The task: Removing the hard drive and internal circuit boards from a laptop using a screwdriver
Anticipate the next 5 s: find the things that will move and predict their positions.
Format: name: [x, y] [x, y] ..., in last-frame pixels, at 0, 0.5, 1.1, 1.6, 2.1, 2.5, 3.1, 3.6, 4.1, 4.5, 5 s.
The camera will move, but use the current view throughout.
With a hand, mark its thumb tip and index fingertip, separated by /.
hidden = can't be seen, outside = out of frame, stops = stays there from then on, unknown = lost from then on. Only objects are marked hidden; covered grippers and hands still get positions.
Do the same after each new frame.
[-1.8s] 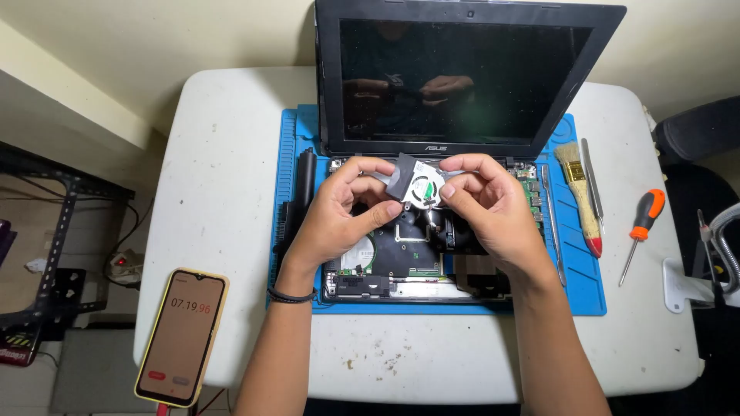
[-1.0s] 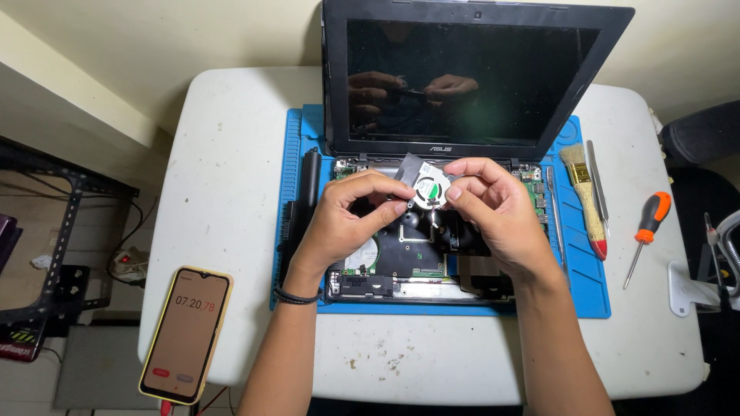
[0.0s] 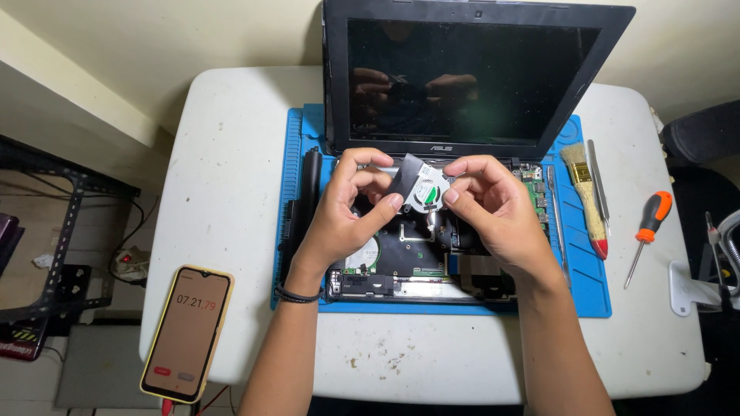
small silver cooling fan: [422, 187] [423, 191] [540, 193] [434, 187] [418, 180] [414, 179] [413, 179] [413, 179] [410, 178] [404, 181] [404, 187]
black precision screwdriver with blue cap: hidden hidden [469, 212] [398, 197] hidden hidden hidden hidden hidden hidden hidden
left hand: [398, 200]/[388, 164] [407, 210]/[395, 170] [410, 212]/[421, 198] [422, 208]/[413, 154] [409, 193]/[402, 165] [407, 192]/[399, 170] [408, 194]/[396, 170] [412, 194]/[397, 172] [404, 186]/[396, 156] [399, 189]/[392, 166] [411, 198]/[398, 164]
right hand: [442, 193]/[445, 168] [440, 191]/[440, 170] [569, 183]/[553, 174] [453, 181]/[444, 165] [433, 196]/[438, 165] [425, 202]/[440, 157] [412, 217]/[438, 150] [409, 217]/[436, 148] [424, 212]/[439, 149] [428, 204]/[441, 152] [427, 199]/[423, 198]

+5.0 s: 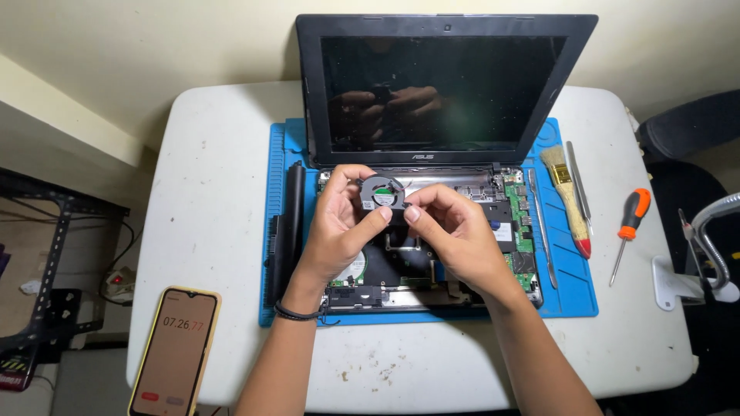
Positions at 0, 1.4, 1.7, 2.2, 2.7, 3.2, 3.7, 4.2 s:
small silver cooling fan: [383, 198] [394, 208] [396, 206] [411, 204] [443, 199] [522, 191] [548, 205] hidden
black precision screwdriver with blue cap: hidden hidden hidden hidden [411, 214] [456, 221] stops
left hand: [389, 209]/[375, 176] [400, 215]/[402, 177] [403, 221]/[403, 177] [405, 223]/[397, 171] [411, 224]/[413, 206] [409, 226]/[411, 221] [406, 225]/[416, 212] [394, 217]/[401, 208]
right hand: [406, 209]/[402, 207] [416, 205]/[405, 182] [419, 204]/[413, 179] [431, 201]/[423, 180] [462, 188]/[455, 171] [554, 184]/[536, 171] [576, 196]/[557, 187] [528, 186]/[522, 188]

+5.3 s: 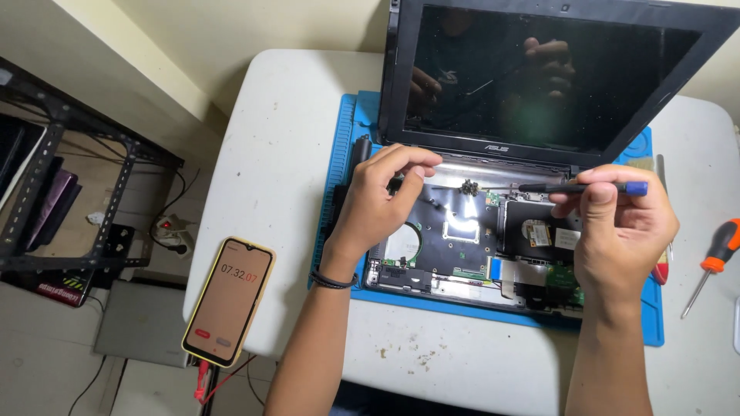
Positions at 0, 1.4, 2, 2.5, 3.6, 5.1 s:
black precision screwdriver with blue cap: [561, 187] [630, 206] [629, 213] [621, 213] [631, 212] [498, 187]
left hand: [420, 167]/[439, 165] [430, 201]/[441, 189] [435, 200]/[443, 192] [444, 203]/[446, 198] [455, 200]/[454, 188] [454, 206]/[452, 207]
right hand: [600, 179]/[588, 181] [679, 181]/[662, 197] [679, 180]/[659, 200] [665, 179]/[648, 199] [688, 180]/[667, 200] [543, 205]/[556, 214]

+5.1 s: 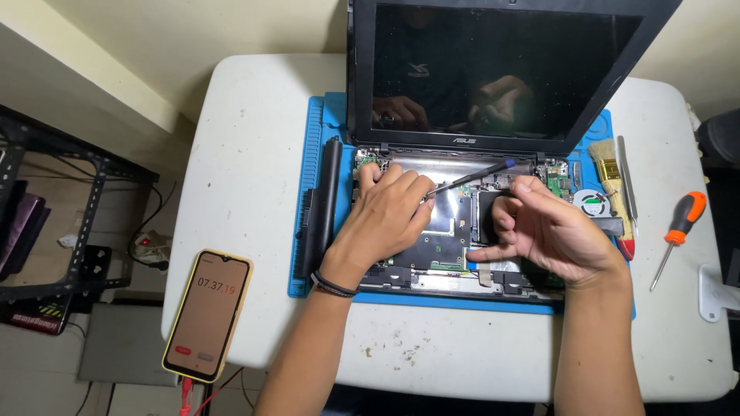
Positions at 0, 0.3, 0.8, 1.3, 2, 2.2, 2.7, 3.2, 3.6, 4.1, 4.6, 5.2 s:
black precision screwdriver with blue cap: [468, 178] [470, 176] [469, 176] [470, 174] [469, 174] [469, 174] [469, 174] [469, 174] [470, 175] [489, 185] [450, 179] [446, 187]
left hand: [427, 199]/[425, 201] [429, 198]/[425, 202] [429, 196]/[425, 203] [428, 198]/[424, 204] [430, 198]/[425, 202] [429, 198]/[425, 202] [435, 198]/[422, 203] [434, 198]/[421, 203] [429, 196]/[426, 200] [423, 204]/[429, 211] [408, 194]/[403, 195] [403, 198]/[396, 204]
right hand: [511, 192]/[524, 201] [516, 196]/[526, 200] [510, 195]/[521, 207] [508, 207]/[519, 214] [479, 257]/[474, 247] [483, 272]/[476, 253] [477, 273]/[477, 252] [479, 273]/[482, 249] [478, 276]/[482, 249] [507, 169]/[494, 153] [386, 262]/[385, 256] [389, 265]/[395, 261]

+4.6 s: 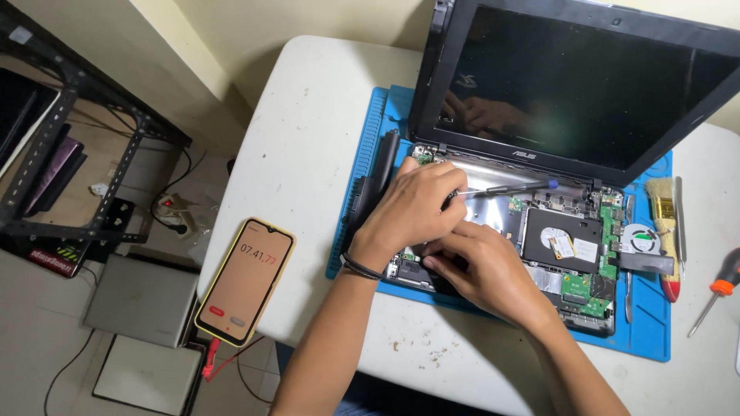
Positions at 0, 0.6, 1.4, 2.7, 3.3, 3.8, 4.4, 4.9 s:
black precision screwdriver with blue cap: [509, 190] [500, 198] [539, 184] [732, 269] outside [685, 258] [719, 268] outside
left hand: [463, 198]/[457, 198] [454, 201]/[445, 206] [471, 197]/[473, 204] [498, 221]/[514, 204] [523, 255]/[531, 232] [541, 256]/[548, 236] [523, 285]/[524, 262] [534, 283]/[535, 263]
right hand: [429, 261]/[428, 254] [427, 264]/[435, 262] [530, 211]/[544, 190] outside/[734, 268] outside [728, 258]/[684, 250] [736, 253]/[695, 264] outside/[726, 279]

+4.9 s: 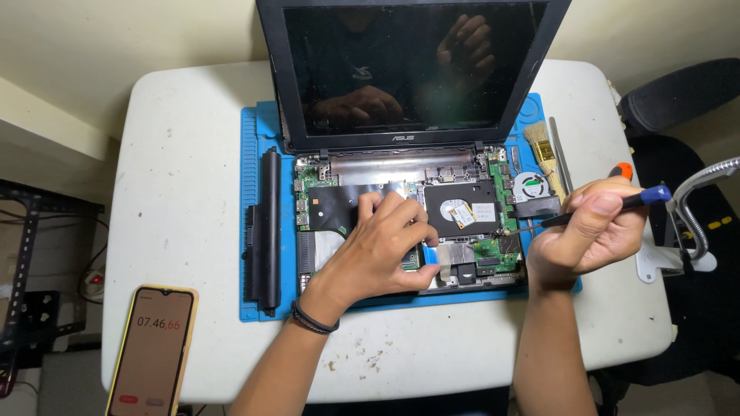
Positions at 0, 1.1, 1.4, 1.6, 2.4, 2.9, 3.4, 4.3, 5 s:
black precision screwdriver with blue cap: [590, 213] [545, 187] [507, 184] [486, 193] [433, 167] [434, 175] [436, 178] [417, 166] [433, 171]
small wireless card with white and yellow label: [462, 215] [462, 215] [462, 215] [462, 215] [462, 215] [462, 215] [462, 215] [455, 213] [394, 243]
left hand: [433, 262]/[427, 243] [435, 262]/[423, 241] [435, 241]/[405, 224] [426, 223]/[422, 188] [383, 200]/[389, 196] [386, 205]/[393, 197] [385, 206]/[395, 196] [371, 197]/[380, 190] [390, 206]/[394, 194]
right hand: [609, 195]/[581, 211] [565, 172]/[577, 170] [516, 169]/[531, 172] [497, 176]/[509, 178] [516, 194]/[508, 199] [502, 201]/[512, 215] [477, 203]/[497, 221] [450, 227]/[463, 209] [503, 203]/[507, 210]

